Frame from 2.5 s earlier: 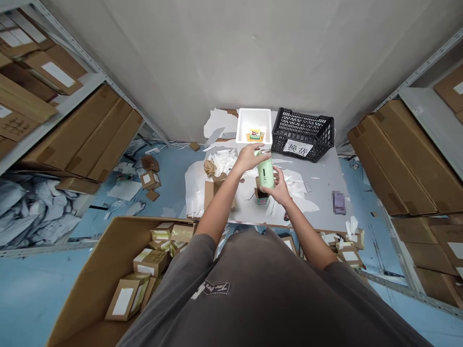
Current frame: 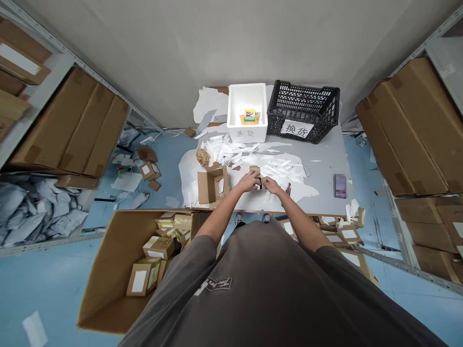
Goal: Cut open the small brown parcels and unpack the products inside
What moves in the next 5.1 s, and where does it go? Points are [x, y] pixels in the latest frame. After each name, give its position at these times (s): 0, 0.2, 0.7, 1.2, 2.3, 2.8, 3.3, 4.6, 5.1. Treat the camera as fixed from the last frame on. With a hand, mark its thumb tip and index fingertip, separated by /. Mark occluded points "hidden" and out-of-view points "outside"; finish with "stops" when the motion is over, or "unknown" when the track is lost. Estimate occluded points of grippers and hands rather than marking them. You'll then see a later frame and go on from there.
green and pink product box: [257, 180] [256, 180] [256, 182] [256, 182] [255, 182] [259, 156] [285, 91] [283, 122] [283, 122]
left hand: [256, 188]/[259, 188] [256, 187]/[259, 186] [249, 181]/[248, 175] [254, 185]/[254, 175] [257, 188]/[250, 178] [258, 165]/[252, 155] [281, 102]/[278, 91] [278, 142]/[286, 130] [219, 193]/[221, 181]
right hand: [261, 182]/[265, 183] [261, 181]/[264, 183] [262, 181]/[264, 183] [259, 189]/[260, 180] [257, 189]/[258, 178] [260, 164]/[265, 157] unknown

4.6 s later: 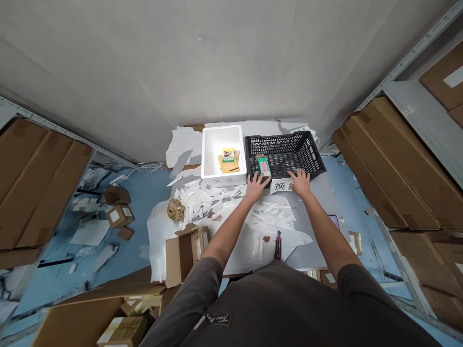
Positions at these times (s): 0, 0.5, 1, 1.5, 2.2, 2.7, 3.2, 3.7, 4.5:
open brown cardboard box: [186, 254] [192, 256] [204, 253] [262, 246] outside hidden hidden hidden hidden
small taped brown parcel: hidden hidden hidden hidden hidden hidden hidden outside [162, 291]
left hand: [263, 192]/[269, 179] [198, 267]/[200, 250] [197, 283]/[202, 280] [250, 287]/[254, 285] outside [360, 328]/[371, 316] [220, 341]/[211, 323] outside [167, 322]/[155, 315]
right hand: [290, 185]/[287, 172] [207, 256]/[200, 243] [212, 280]/[212, 270] [266, 285]/[268, 284] outside outside [269, 310]/[262, 288] outside [174, 299]/[166, 283]

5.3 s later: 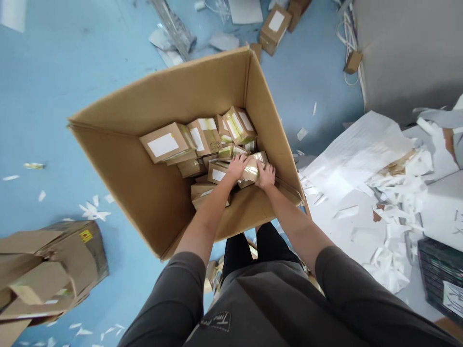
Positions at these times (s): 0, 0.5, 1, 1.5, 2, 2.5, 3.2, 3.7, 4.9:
small taped brown parcel: [253, 167] [255, 188] [378, 279] [374, 267] [380, 268] [401, 271] [408, 271] [380, 253] [419, 279]
left hand: [245, 176]/[251, 156] [237, 203]/[257, 172] [354, 261]/[392, 264] [352, 256]/[380, 247] [346, 280]/[372, 260] [425, 259]/[410, 243] [410, 255]/[416, 236] [349, 255]/[372, 241] [404, 270]/[412, 247]
right hand: [256, 182]/[259, 160] [261, 201]/[270, 169] [347, 272]/[391, 270] [355, 265]/[376, 263] [354, 278]/[375, 263] [411, 273]/[408, 260] [408, 275]/[426, 264] [356, 268]/[369, 254] [409, 285]/[417, 275]

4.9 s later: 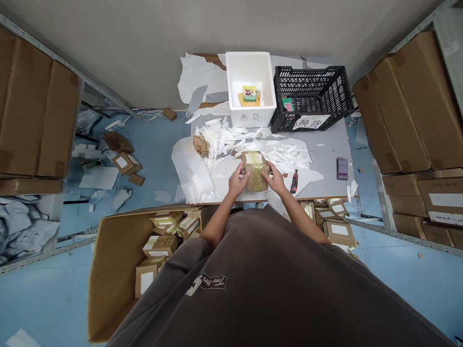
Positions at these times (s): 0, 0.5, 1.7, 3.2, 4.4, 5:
small taped brown parcel: [254, 171] [256, 168] [254, 170] [264, 171] [258, 175] [255, 179]
red and black utility knife: [294, 182] [294, 182] [294, 181] [267, 172] hidden [278, 180]
left hand: [250, 175]/[242, 162] [258, 181]/[249, 162] [252, 186]/[248, 160] [264, 180]/[254, 164] [268, 187]/[270, 176] [265, 191]/[264, 180]
right hand: [262, 174]/[264, 162] [261, 179]/[261, 164] [293, 179]/[295, 176] [261, 177]/[263, 171] unknown

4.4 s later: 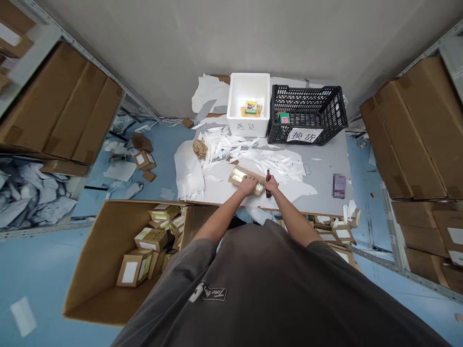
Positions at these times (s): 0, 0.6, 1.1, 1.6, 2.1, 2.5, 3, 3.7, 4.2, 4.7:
small taped brown parcel: [246, 180] [242, 184] [242, 183] [242, 182] [242, 185] [242, 185] [241, 181] [235, 185] stops
red and black utility knife: hidden [268, 188] [269, 200] [269, 192] [262, 188] [273, 187] [249, 164] [254, 175] [262, 192] [256, 188]
left hand: [254, 193]/[257, 183] [250, 196]/[252, 186] [251, 195]/[252, 181] [252, 186]/[251, 172] [250, 185]/[250, 177] [250, 184]/[250, 176] [241, 189]/[238, 181] [243, 196]/[243, 186] stops

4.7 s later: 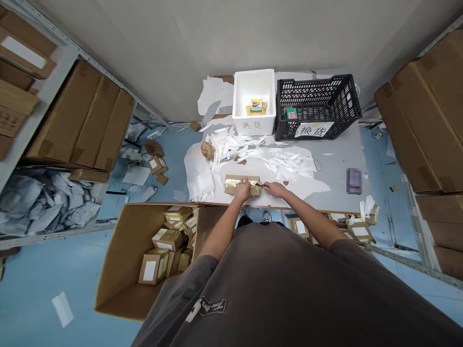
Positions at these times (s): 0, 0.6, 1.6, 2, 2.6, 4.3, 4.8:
red and black utility knife: [265, 187] [273, 198] [270, 193] [263, 188] [286, 191] [272, 189] [263, 191]
left hand: [252, 198]/[251, 186] [253, 197]/[251, 186] [249, 186]/[247, 176] [249, 183]/[248, 177] [250, 185]/[248, 179] [250, 189]/[246, 186] [244, 188]/[241, 184]
right hand: [263, 188]/[265, 189] [261, 194]/[268, 198] [266, 193]/[265, 192] [260, 190]/[262, 188] [280, 184]/[286, 185] [267, 186]/[266, 182] [259, 186]/[258, 183]

